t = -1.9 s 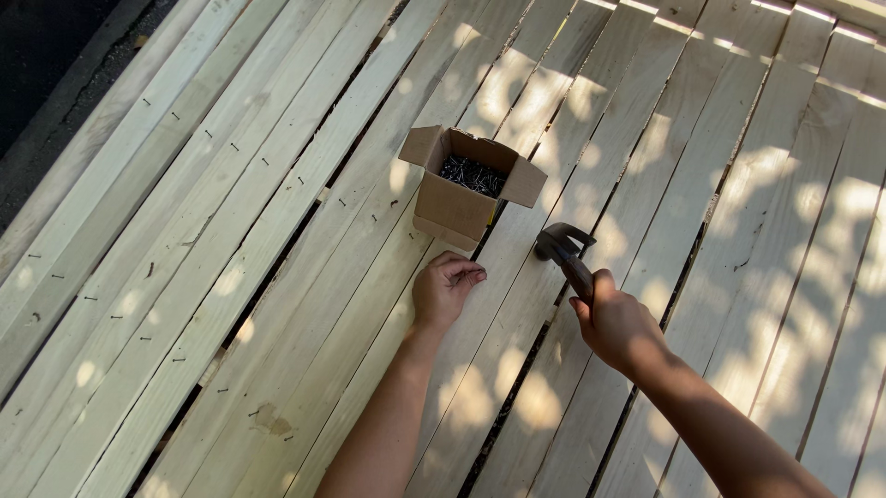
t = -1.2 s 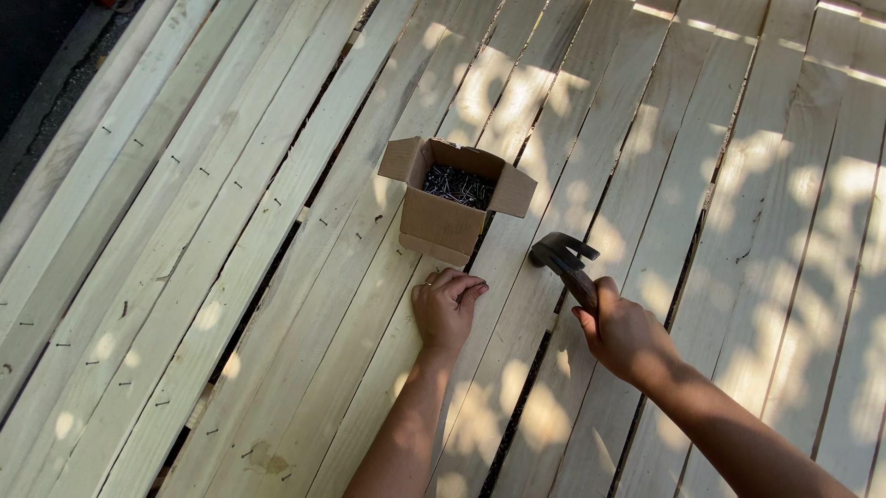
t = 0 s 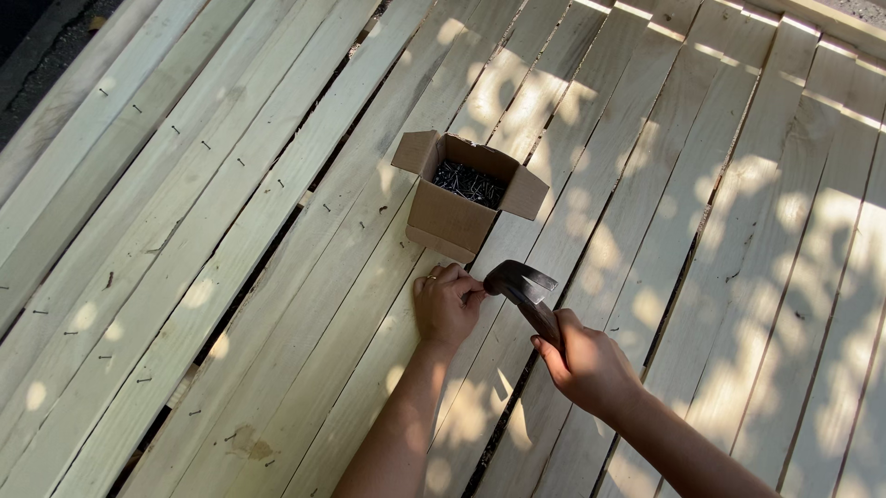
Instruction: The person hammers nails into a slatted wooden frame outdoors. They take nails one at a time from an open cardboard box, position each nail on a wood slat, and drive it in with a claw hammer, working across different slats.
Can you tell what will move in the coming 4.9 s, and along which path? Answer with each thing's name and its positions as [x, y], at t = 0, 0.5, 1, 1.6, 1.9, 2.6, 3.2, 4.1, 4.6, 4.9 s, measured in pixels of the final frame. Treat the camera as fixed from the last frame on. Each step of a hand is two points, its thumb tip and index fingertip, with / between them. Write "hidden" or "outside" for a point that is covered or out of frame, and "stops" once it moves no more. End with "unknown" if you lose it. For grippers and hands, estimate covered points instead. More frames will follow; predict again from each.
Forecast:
claw hammer with wooden handle: [541, 318] [566, 312] [534, 313] [576, 289] [606, 270] [622, 299] [613, 330] [612, 331] [589, 352] [586, 351]
small steel nail: hidden hidden hidden hidden hidden [508, 289] [513, 300] [520, 306] stops
left hand: [486, 289]/[482, 291] [458, 303]/[445, 278] [452, 317]/[426, 287] [438, 224]/[431, 206] [455, 164]/[455, 156] [513, 292]/[511, 283] [511, 303]/[511, 296] [517, 309]/[522, 291] [515, 313]/[518, 271] [515, 314]/[518, 271]
right hand: [540, 345]/[554, 331] [558, 339]/[575, 338] [540, 343]/[555, 328] [564, 318]/[577, 311] [585, 297]/[598, 299] [604, 315]/[606, 324] [598, 348]/[608, 357] [598, 351]/[611, 356] [579, 372]/[595, 361] [573, 373]/[592, 367]

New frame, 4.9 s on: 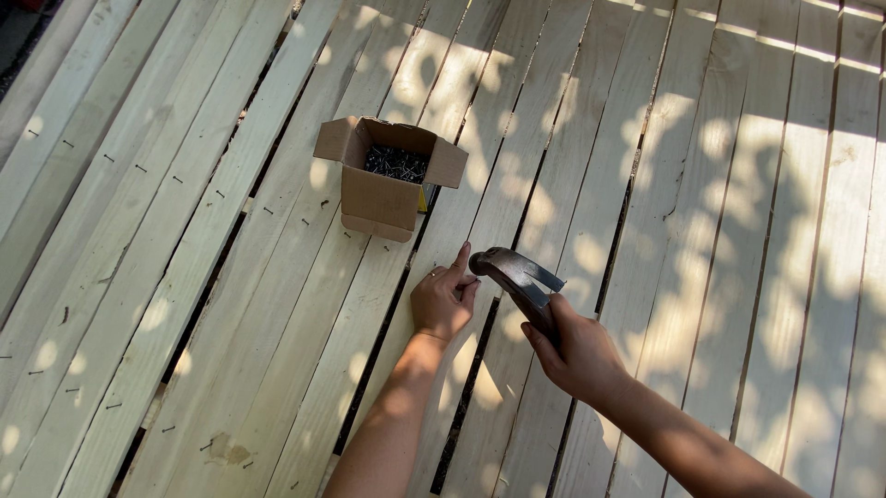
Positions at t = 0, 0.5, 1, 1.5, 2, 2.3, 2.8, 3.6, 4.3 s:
claw hammer with wooden handle: [536, 307] [532, 311] [533, 289] [536, 224] [611, 274] [588, 263] [592, 287] stops
small steel nail: hidden hidden hidden hidden hidden [495, 210] [521, 295] stops
left hand: [473, 285]/[467, 243] [450, 280]/[443, 245] [446, 275]/[438, 244] [394, 150]/[390, 142] [394, 147]/[395, 140] [493, 210]/[497, 202] [523, 291]/[516, 289] [523, 299]/[516, 296] [521, 299]/[512, 296]
right hand: [526, 330]/[544, 321] [524, 329]/[542, 320] [522, 310]/[540, 307] [516, 244]/[530, 253] [591, 296]/[605, 306] [572, 281]/[583, 293] [574, 297]/[575, 309] [575, 289]/[578, 302] [571, 289]/[572, 300]

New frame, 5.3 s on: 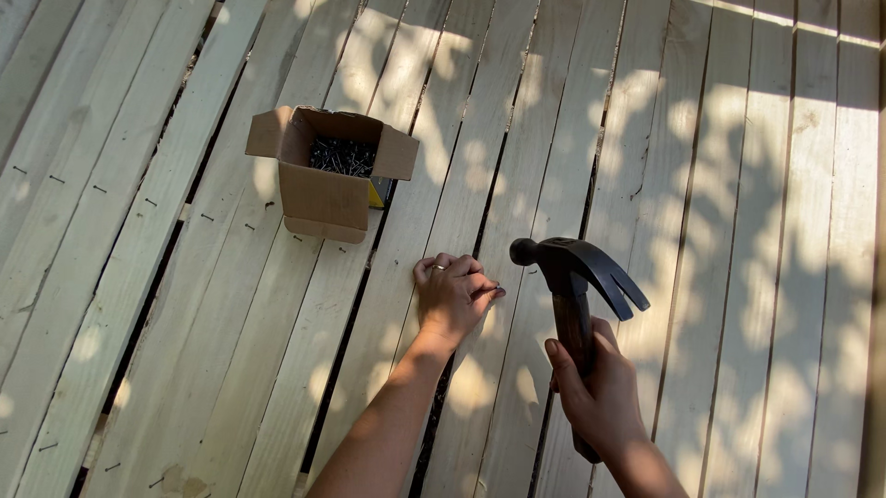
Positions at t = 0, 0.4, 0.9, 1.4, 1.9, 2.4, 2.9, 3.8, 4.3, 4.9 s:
claw hammer with wooden handle: [573, 324] [565, 343] [547, 337] [542, 341] [556, 332] [495, 259] [617, 333] [596, 334] stops
small steel nail: hidden hidden hidden hidden hidden hidden hidden [517, 278] [537, 299] [535, 295]
left hand: [499, 294]/[489, 292] [501, 292]/[491, 292] [502, 294]/[493, 290] [466, 279]/[481, 233] [454, 278]/[475, 246] [340, 149]/[331, 131] [339, 131]/[333, 120] [519, 275]/[517, 270] [537, 301]/[534, 296] [535, 295]/[533, 293]
right hand: [549, 342]/[558, 337] [545, 362]/[563, 349] [531, 357]/[553, 347] [528, 359]/[550, 354] [532, 346]/[551, 344] [467, 283]/[487, 285] [582, 345]/[594, 356] [576, 347]/[596, 343] stops

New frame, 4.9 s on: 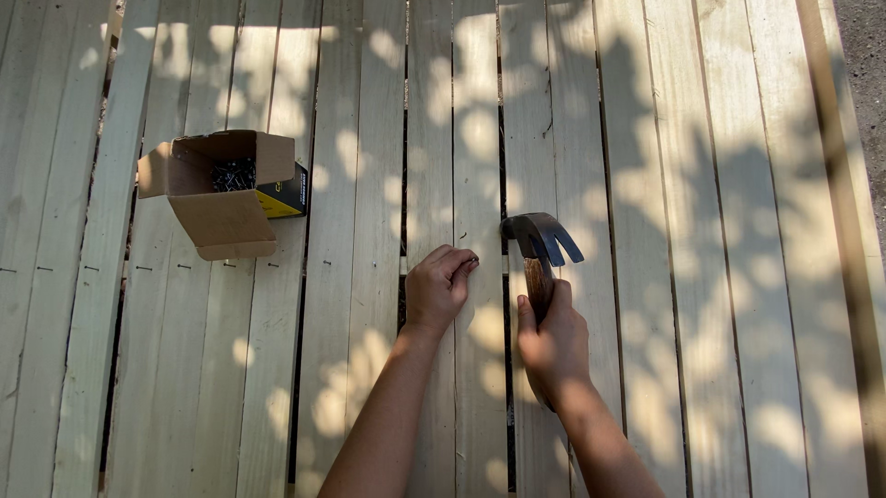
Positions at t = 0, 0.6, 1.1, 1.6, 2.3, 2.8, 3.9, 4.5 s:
claw hammer with wooden handle: [540, 281] [540, 281] [541, 280] [546, 305] [519, 307] [530, 276] [609, 279] [594, 287]
small steel nail: hidden hidden hidden hidden hidden hidden [393, 181] [521, 242]
left hand: [474, 259]/[472, 258] [476, 259]/[473, 258] [477, 264]/[474, 263] [479, 265]/[474, 268] [447, 272]/[446, 263] [266, 195]/[261, 186] [390, 180]/[383, 183] [518, 245]/[518, 242]
right hand: [522, 298]/[544, 296] [523, 298]/[544, 294] [523, 297]/[542, 293] [522, 329]/[541, 308] [508, 328]/[523, 316] [500, 297]/[523, 295] [579, 296]/[592, 302] [574, 303]/[596, 297]

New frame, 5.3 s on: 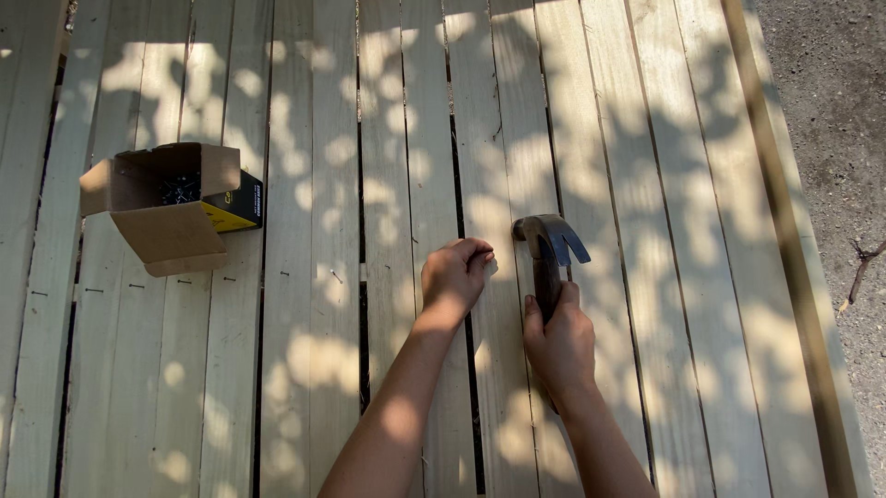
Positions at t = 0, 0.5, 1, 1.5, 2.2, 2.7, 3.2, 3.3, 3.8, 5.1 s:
claw hammer with wooden handle: [547, 281] [548, 279] [550, 280] [550, 279] [544, 302] [553, 311] [536, 309] [557, 301] [381, 245] [593, 238]
left hand: [488, 251]/[488, 248] [493, 261]/[487, 260] [494, 263]/[490, 262] [492, 265]/[486, 267] [496, 265]/[487, 269] [497, 315]/[496, 311] [498, 315]/[499, 313] [501, 315]/[499, 313] [186, 179]/[179, 173] [369, 232]/[375, 234]
right hand: [530, 298]/[552, 294] [529, 298]/[552, 295] [531, 297]/[553, 290] [532, 299]/[554, 293] [531, 324]/[553, 315] [530, 332]/[557, 314] [527, 325]/[553, 319] [536, 321]/[561, 317] [360, 279]/[389, 267] [578, 259]/[587, 267]

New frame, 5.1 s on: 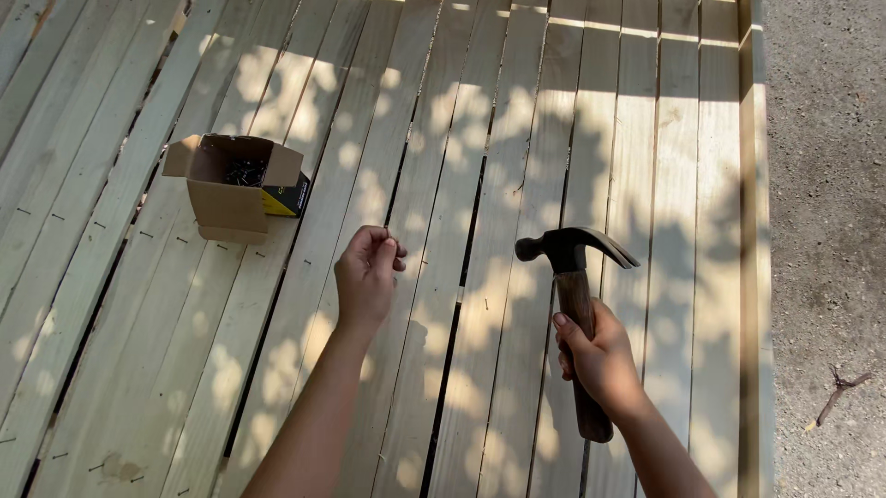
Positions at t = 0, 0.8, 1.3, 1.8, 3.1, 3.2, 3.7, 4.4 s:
claw hammer with wooden handle: [574, 302] [588, 326] stops
small steel nail: [395, 245] [482, 304] [494, 311] [488, 291] [528, 306] stops
left hand: [388, 247]/[392, 250] [484, 310]/[486, 307] [500, 320]/[495, 298] [486, 289]/[482, 288] [524, 307]/[521, 304] stops
right hand: [557, 316]/[565, 325] [578, 334]/[576, 333] [577, 331]/[578, 334] [579, 335]/[580, 342] [572, 333]/[577, 336] stops

